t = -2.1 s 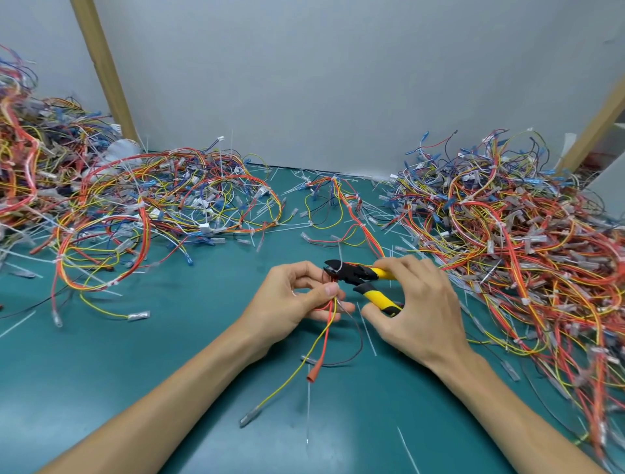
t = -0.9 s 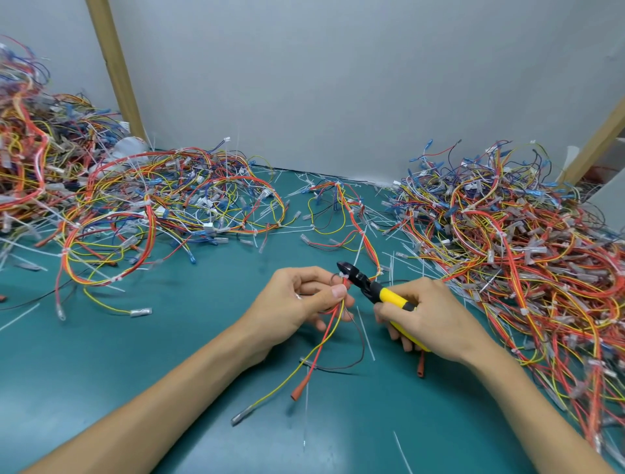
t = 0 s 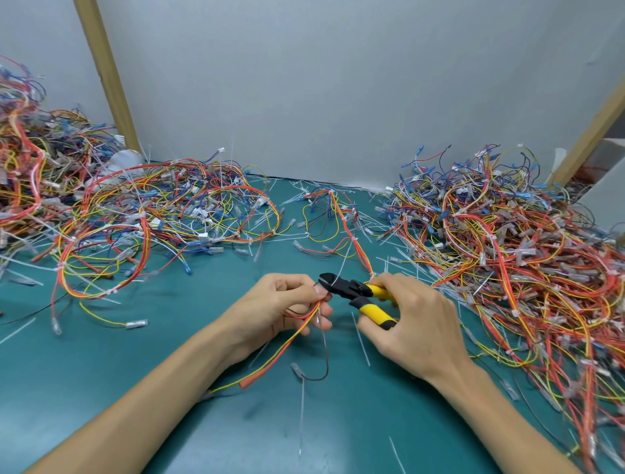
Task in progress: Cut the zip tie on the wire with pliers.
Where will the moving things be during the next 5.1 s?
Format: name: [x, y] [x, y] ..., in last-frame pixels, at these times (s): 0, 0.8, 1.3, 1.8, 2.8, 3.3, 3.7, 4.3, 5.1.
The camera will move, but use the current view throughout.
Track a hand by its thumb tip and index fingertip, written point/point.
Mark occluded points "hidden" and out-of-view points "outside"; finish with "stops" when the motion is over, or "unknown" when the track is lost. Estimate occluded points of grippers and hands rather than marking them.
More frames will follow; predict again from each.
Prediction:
right hand: [365, 316]/[370, 297] [368, 320]/[383, 312] [372, 321]/[385, 315] [370, 322]/[380, 311] [365, 321]/[376, 310] [367, 325]/[372, 321] [368, 324]/[378, 311] [369, 323]/[370, 305] [358, 296]/[385, 313]

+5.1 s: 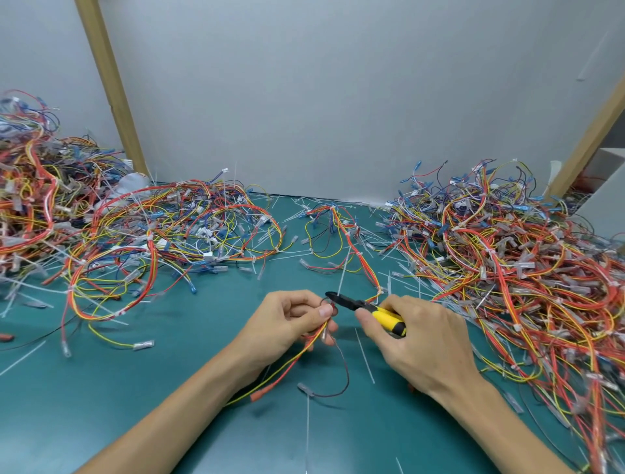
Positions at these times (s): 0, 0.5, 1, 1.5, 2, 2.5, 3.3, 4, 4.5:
yellow-handled cutting pliers: [372, 311] [366, 310] [368, 314] [369, 309] [374, 309] [412, 277] [442, 281] [442, 278] [445, 276]
red, yellow and black wire harness: [329, 315] [327, 316] [329, 315] [324, 309] [329, 305] [358, 313] [358, 313] [375, 305] [449, 302]
left hand: [333, 308]/[333, 317] [332, 309]/[330, 318] [333, 309]/[333, 318] [326, 301]/[330, 309] [331, 304]/[331, 315] [315, 294]/[308, 336] [286, 234]/[297, 234] [331, 223]/[337, 223] [395, 115]/[393, 130]
right hand: [360, 313]/[388, 329] [358, 314]/[378, 322] [363, 313]/[391, 336] [359, 315]/[388, 322] [365, 312]/[394, 334] [418, 266]/[402, 297] [457, 262]/[417, 288] [457, 264]/[417, 288] [459, 260]/[420, 281]

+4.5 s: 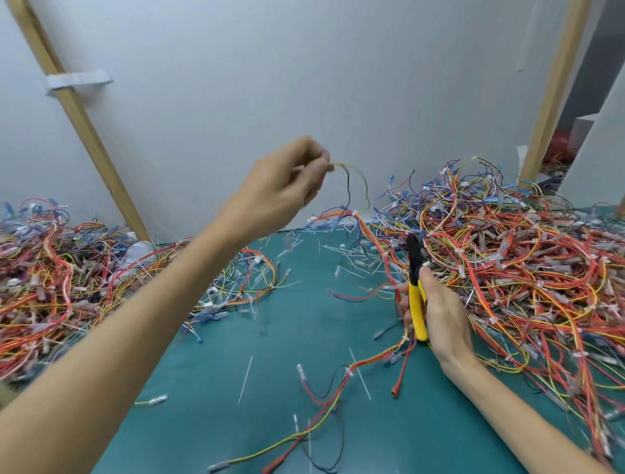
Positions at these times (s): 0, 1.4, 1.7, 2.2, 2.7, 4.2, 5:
yellow-handled cutting pliers: [416, 283] [363, 313] [356, 320] [352, 324] [353, 325] [345, 327] [339, 328]
red, yellow and black wire harness: [395, 313] [360, 319] [358, 299] [359, 297] [361, 297] [352, 306] [351, 307]
left hand: [321, 161]/[324, 173] [306, 312]/[302, 326] [306, 315]/[306, 325] [312, 322]/[312, 329] [311, 322]/[312, 330] [304, 311]/[307, 322] [296, 306]/[300, 318]
right hand: [423, 267]/[396, 292] [366, 339]/[374, 305] [364, 344]/[365, 309] [361, 344]/[358, 311] [364, 347]/[363, 321] [337, 334]/[357, 341] [335, 337]/[348, 340]

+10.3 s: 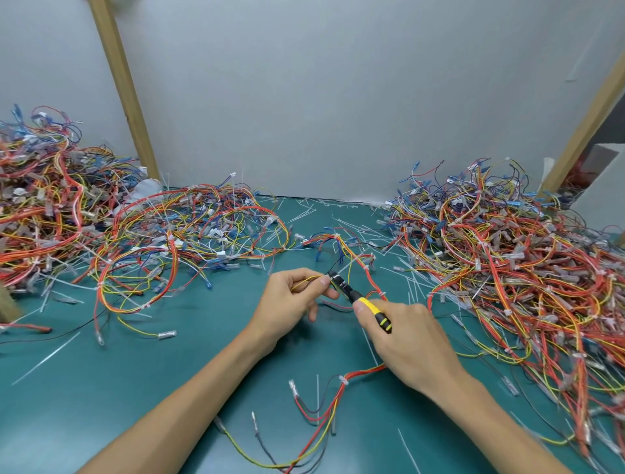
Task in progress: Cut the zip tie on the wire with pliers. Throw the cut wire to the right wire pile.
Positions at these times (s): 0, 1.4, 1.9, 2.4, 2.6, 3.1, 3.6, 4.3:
yellow-handled cutting pliers: [361, 302] [374, 300] [371, 300] [425, 276] [420, 289] [412, 291] stops
red, yellow and black wire harness: [378, 290] [377, 286] [379, 287] [401, 326] [401, 326] [401, 326] [398, 321] [364, 290]
left hand: [325, 277]/[329, 289] [322, 269]/[325, 286] [318, 273]/[321, 289] [283, 273]/[278, 279] [280, 272]/[270, 283] [321, 283]/[299, 301] [340, 309]/[326, 317] [357, 303]/[360, 287]
right hand: [359, 303]/[378, 327] [362, 298]/[370, 317] [362, 302]/[370, 321] [417, 277]/[424, 260] [409, 290]/[420, 272] [412, 268]/[403, 267] [340, 250]/[356, 262] [368, 202]/[369, 198]

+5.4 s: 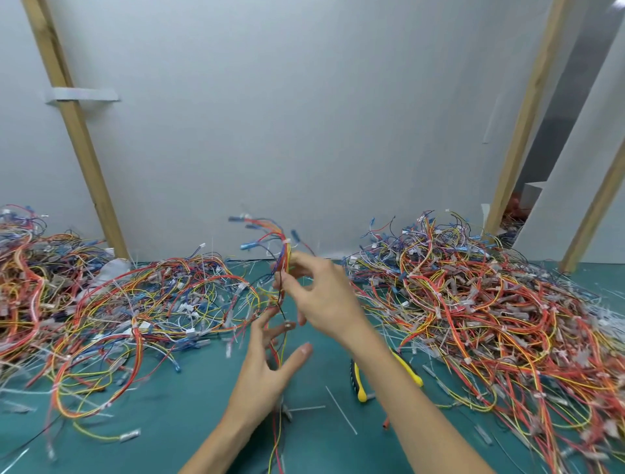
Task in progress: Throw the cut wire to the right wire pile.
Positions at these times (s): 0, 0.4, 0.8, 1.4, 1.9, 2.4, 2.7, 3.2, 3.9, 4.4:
red, yellow and black wire harness: [280, 327] [283, 368] [294, 381] [291, 399] [291, 389] [290, 382] [283, 385] [293, 369] [338, 351] [340, 358]
left hand: [314, 344]/[284, 311] [253, 306]/[276, 322] [264, 333]/[269, 328] [272, 340]/[283, 337] [270, 330]/[281, 329] [277, 331]/[280, 306] [279, 333]/[284, 312] [282, 342]/[273, 301] [279, 331]/[321, 362] [285, 338]/[336, 371]
right hand: [282, 272]/[275, 273] [276, 309]/[279, 311] [316, 298]/[305, 305] [322, 302]/[318, 311] [365, 313]/[356, 307] [295, 381]/[281, 334] [280, 394]/[277, 343] [291, 373]/[284, 326] [308, 292]/[304, 254] [317, 288]/[319, 251]

